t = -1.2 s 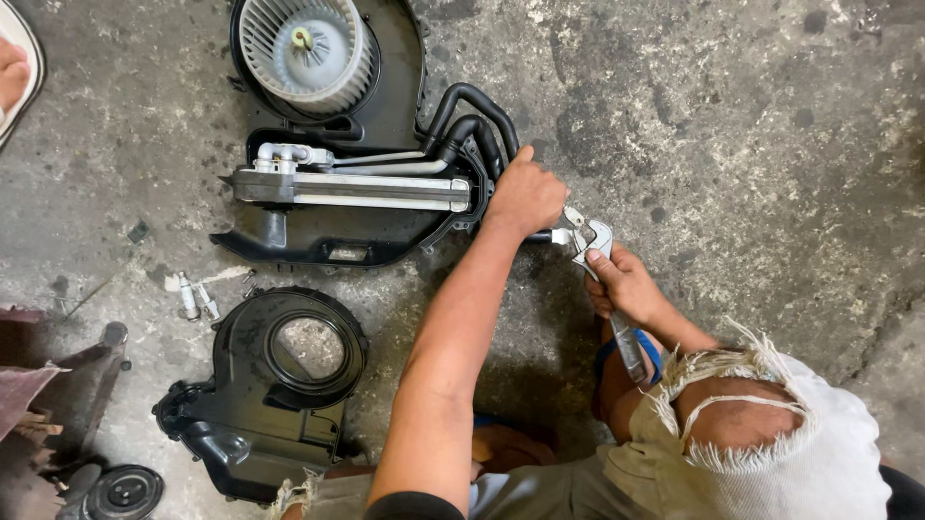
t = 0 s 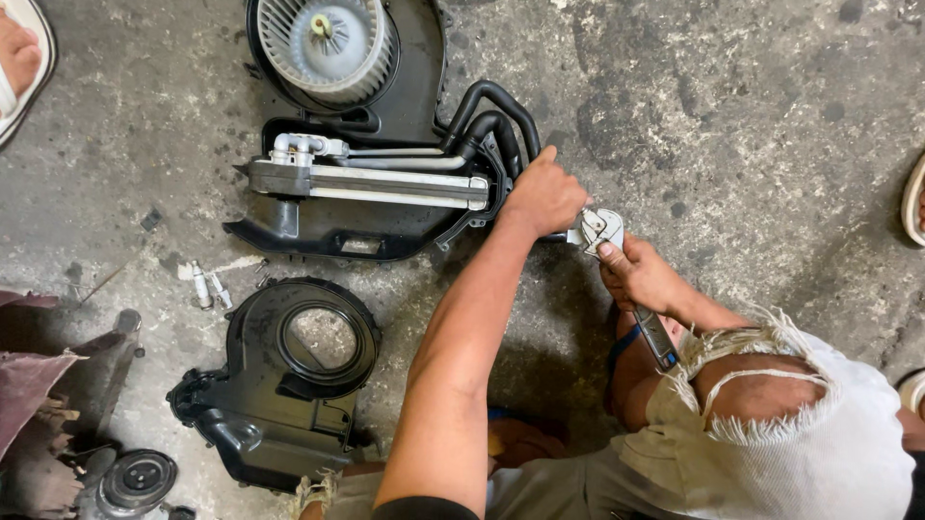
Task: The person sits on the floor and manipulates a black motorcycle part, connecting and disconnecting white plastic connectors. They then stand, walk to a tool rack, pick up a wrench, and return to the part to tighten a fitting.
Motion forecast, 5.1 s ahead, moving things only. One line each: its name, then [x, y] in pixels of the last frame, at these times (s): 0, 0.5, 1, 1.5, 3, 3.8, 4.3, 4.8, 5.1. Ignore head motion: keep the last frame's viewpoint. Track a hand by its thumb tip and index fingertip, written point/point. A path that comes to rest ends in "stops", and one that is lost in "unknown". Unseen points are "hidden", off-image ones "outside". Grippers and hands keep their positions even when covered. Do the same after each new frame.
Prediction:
silver adjustable wrench: [633, 289] [632, 286] [630, 290] [630, 297] [644, 284] [655, 280] [660, 277] [665, 269] [669, 266]
left hand: [585, 205]/[561, 213] [583, 205]/[565, 215] [561, 208]/[554, 204] [559, 227]/[549, 232] stops
right hand: [601, 247]/[602, 257] [603, 251]/[605, 260] [588, 260]/[594, 268] [588, 274]/[596, 285] [601, 272]/[610, 282] [606, 268]/[608, 269] [608, 265]/[614, 272] stops

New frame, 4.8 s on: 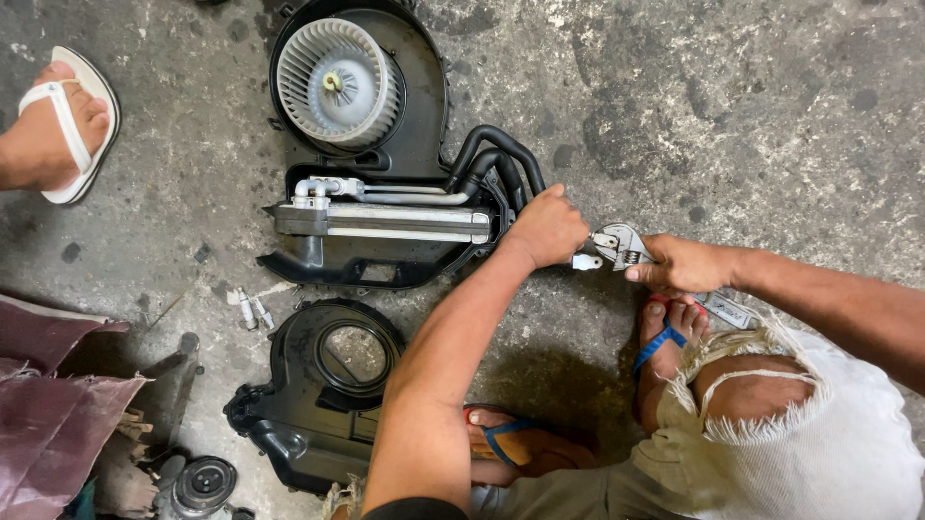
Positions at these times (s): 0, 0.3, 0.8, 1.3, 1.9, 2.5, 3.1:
silver adjustable wrench: [679, 279] [683, 275] [687, 269] [692, 264] [688, 264] [751, 256] hidden
black blower housing with fan and pipes: [390, 176] [390, 177] [389, 177] [389, 176] [387, 171] [389, 182] [367, 175]
left hand: [572, 238]/[564, 242] [573, 239]/[565, 241] [571, 240]/[563, 242] [572, 238]/[565, 239] [573, 229]/[561, 232] [566, 251]/[552, 282] [501, 264]/[501, 260]
right hand: [628, 272]/[634, 277] [630, 273]/[637, 276] [631, 269]/[647, 275] [635, 265]/[650, 269] [638, 256]/[653, 267] [607, 249]/[593, 222] [577, 277]/[563, 267]

